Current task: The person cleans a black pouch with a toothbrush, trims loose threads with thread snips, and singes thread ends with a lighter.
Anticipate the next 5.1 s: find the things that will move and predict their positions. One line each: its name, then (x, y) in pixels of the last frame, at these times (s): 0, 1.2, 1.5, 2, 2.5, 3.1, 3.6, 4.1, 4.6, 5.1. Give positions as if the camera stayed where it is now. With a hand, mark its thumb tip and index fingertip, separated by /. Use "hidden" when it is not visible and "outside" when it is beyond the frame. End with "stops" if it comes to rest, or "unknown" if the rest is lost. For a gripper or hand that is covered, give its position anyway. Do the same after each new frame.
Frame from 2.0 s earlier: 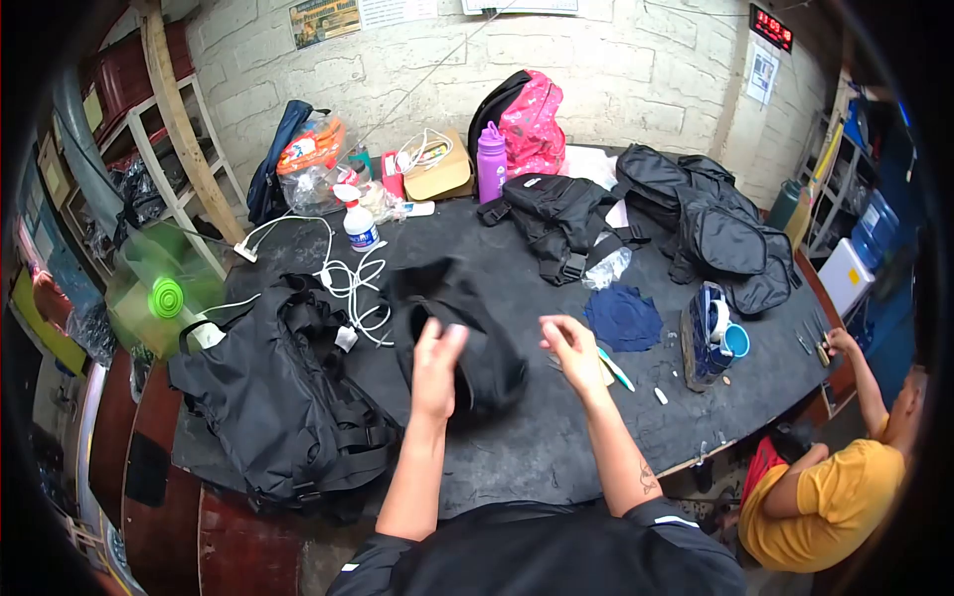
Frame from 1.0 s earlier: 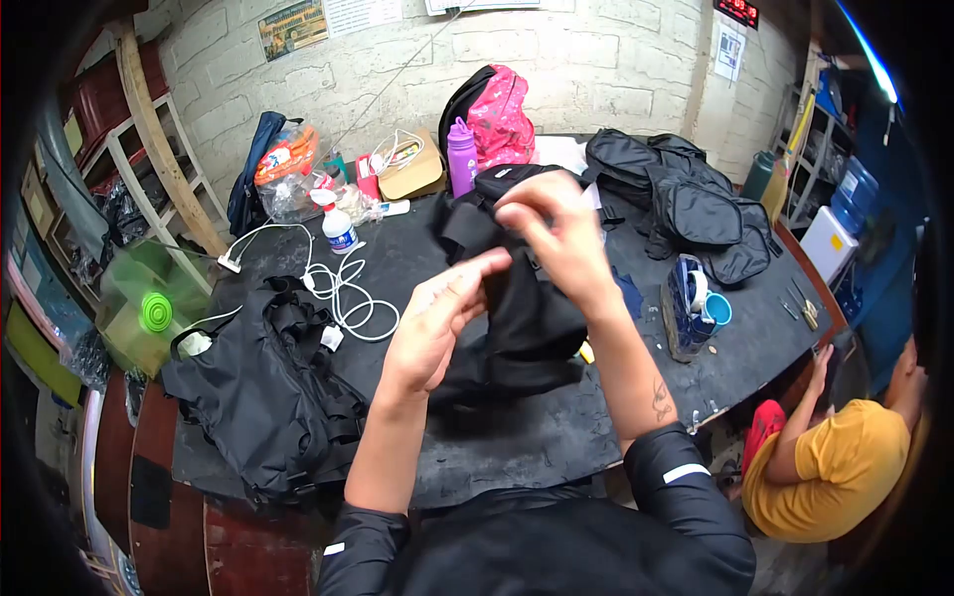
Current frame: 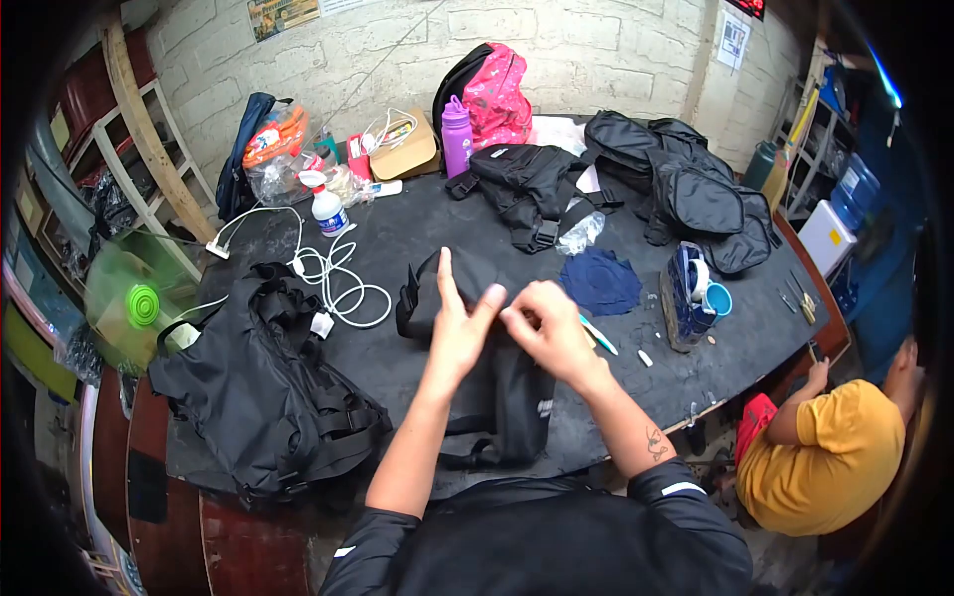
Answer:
black Yamaha pouch with straps: (492, 372) (477, 387) (488, 364) (500, 341) (508, 317) (498, 302) (496, 302) (488, 296) (486, 311) (504, 373)
left hand: (492, 288)/(448, 253) (501, 311)/(498, 300) (422, 264)/(420, 261) (391, 266)/(412, 258) (414, 273)/(442, 269) (390, 239)/(404, 235) (389, 236)/(401, 234) (446, 196)/(471, 219) (451, 173)/(486, 199) (375, 302)/(381, 293)
right hand: (508, 316)/(521, 316) (499, 332)/(490, 321) (496, 347)/(492, 265) (595, 269)/(541, 260) (568, 226)/(556, 211) (581, 216)/(587, 207) (571, 205)/(574, 199) (505, 230)/(498, 220) (500, 281)/(498, 225) (602, 279)/(617, 265)

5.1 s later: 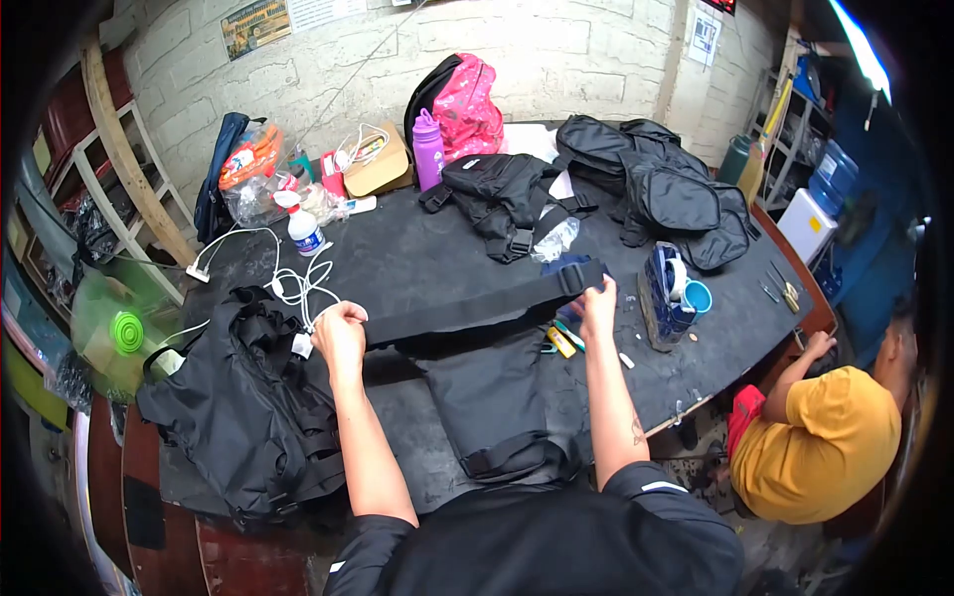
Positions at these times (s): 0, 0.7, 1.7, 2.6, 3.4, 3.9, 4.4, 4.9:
yellow lighter: (555, 341) (555, 341) (489, 309) (530, 280) (490, 317) (529, 320) (521, 421) (594, 369)
left hand: (352, 321)/(358, 312) (487, 289)/(491, 276) (440, 271)/(456, 279) (503, 299)/(478, 282) (449, 275)/(456, 289) (423, 218)/(436, 231) (496, 339)/(496, 333) (479, 452)/(482, 433)
right hand: (577, 285)/(593, 270) (563, 319)/(565, 311) (474, 304)/(485, 295) (505, 276)/(506, 284) (474, 312)/(487, 304) (505, 319)/(516, 311) (525, 422)/(515, 400) (536, 412)/(529, 389)

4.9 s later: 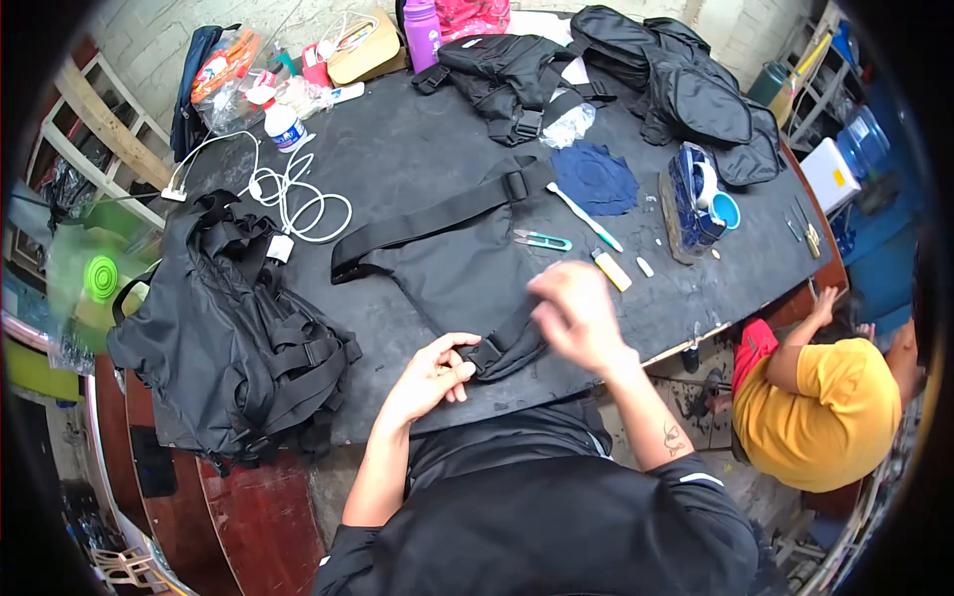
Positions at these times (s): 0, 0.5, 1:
left hand: (474, 366)/(479, 342) (486, 347)/(484, 344) (456, 333)/(454, 334)
right hand: (543, 320)/(536, 291) (504, 360)/(487, 335) (621, 236)/(615, 218)

